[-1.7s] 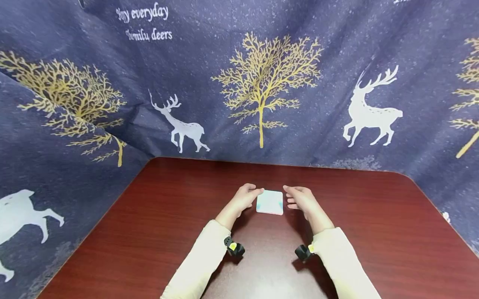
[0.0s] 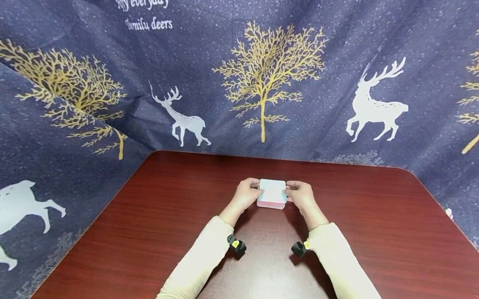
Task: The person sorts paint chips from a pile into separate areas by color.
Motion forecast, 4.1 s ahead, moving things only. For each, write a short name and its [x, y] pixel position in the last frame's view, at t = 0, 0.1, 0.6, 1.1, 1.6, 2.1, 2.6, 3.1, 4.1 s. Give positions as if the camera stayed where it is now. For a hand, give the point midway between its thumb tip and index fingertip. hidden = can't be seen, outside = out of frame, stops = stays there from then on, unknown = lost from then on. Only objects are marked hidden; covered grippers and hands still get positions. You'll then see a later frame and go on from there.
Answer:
light blue paint chip: [272, 191] [273, 189] [273, 189] [271, 189] [266, 197] [256, 212] [252, 221] [249, 225] [249, 224]
left hand: [261, 187] [261, 187] [260, 187] [258, 187] [252, 192] [242, 209] [238, 218] [235, 220] [244, 197]
right hand: [285, 188] [286, 188] [285, 187] [284, 188] [278, 195] [270, 211] [265, 218] [262, 222] [267, 202]

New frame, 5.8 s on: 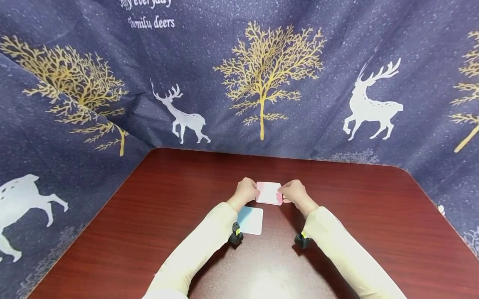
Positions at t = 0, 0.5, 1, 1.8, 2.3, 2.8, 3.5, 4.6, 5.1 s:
pink paint chip: [269, 193] [269, 192] [268, 188] [271, 188] [277, 196] [283, 209] [288, 221] [288, 224] [289, 225]
left hand: [254, 196] [256, 194] [255, 187] [260, 185] [266, 195] [270, 206] [274, 219] stops
right hand: [279, 192] [279, 190] [279, 189] [282, 191] [289, 199] [294, 212] [301, 225] [301, 222] [298, 221]

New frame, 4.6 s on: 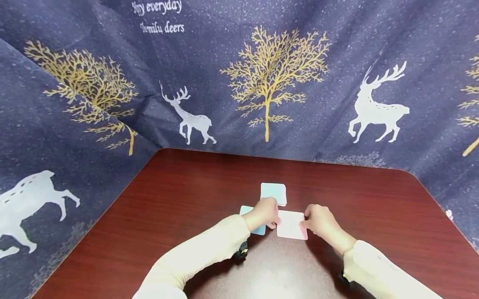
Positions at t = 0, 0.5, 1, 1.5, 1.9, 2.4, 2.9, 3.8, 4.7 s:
left hand: [277, 220] [277, 220] [267, 198] [261, 184] [260, 184] [263, 186] [264, 185] [263, 186] [254, 190]
right hand: [305, 223] [302, 222] [295, 204] [292, 190] [289, 185] [284, 189] [282, 189] [288, 188] [279, 194]

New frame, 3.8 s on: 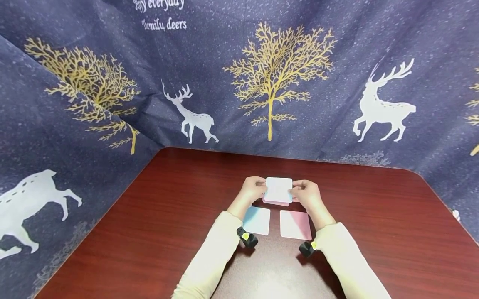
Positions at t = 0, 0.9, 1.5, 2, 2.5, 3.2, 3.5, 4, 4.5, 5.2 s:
light blue paint chip: [278, 189] [269, 196] [260, 210] [255, 215] [254, 218] stops
pink paint chip: [275, 203] [275, 203] [275, 203] [275, 203] [275, 203] [275, 203] [275, 203] [275, 203] [275, 193] [276, 192]
left hand: [266, 185] [258, 190] [248, 203] [244, 210] [242, 213] [244, 211] [250, 199] [258, 186] [262, 184] [268, 188]
right hand: [291, 188] [282, 193] [272, 208] [268, 215] [267, 215] [268, 212] [274, 202] [284, 188] stops

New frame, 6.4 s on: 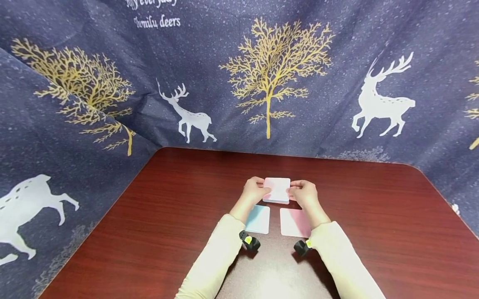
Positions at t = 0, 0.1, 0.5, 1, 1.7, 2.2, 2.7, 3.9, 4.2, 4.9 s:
pink paint chip: [277, 189] [277, 188] [276, 187] [280, 191] [291, 209] [296, 218] [297, 221] stops
left hand: [267, 187] [267, 186] [264, 184] [268, 188] [277, 206] [282, 216] [282, 218] [283, 211] [275, 194] [265, 184]
right hand: [290, 188] [290, 187] [289, 187] [293, 191] [302, 210] [308, 219] [309, 222] [308, 214] [302, 201] [287, 184]

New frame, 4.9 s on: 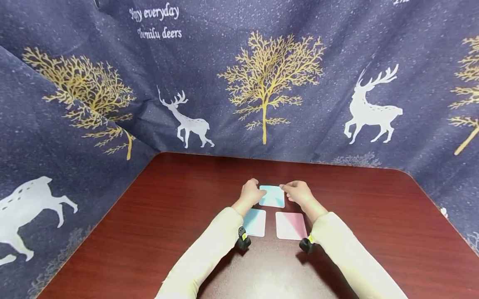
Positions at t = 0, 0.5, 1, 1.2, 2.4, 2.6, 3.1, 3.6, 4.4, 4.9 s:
light blue paint chip: [272, 196] [270, 196] [271, 194] [271, 193] [276, 194] [273, 196] [267, 200] [258, 208] [251, 216] [251, 220]
left hand: [261, 188] [261, 189] [262, 187] [262, 187] [263, 191] [262, 192] [255, 196] [246, 202] [239, 211] [239, 215]
right hand: [282, 187] [280, 186] [282, 184] [281, 186] [286, 192] [285, 194] [280, 197] [271, 204] [263, 214] [263, 217]

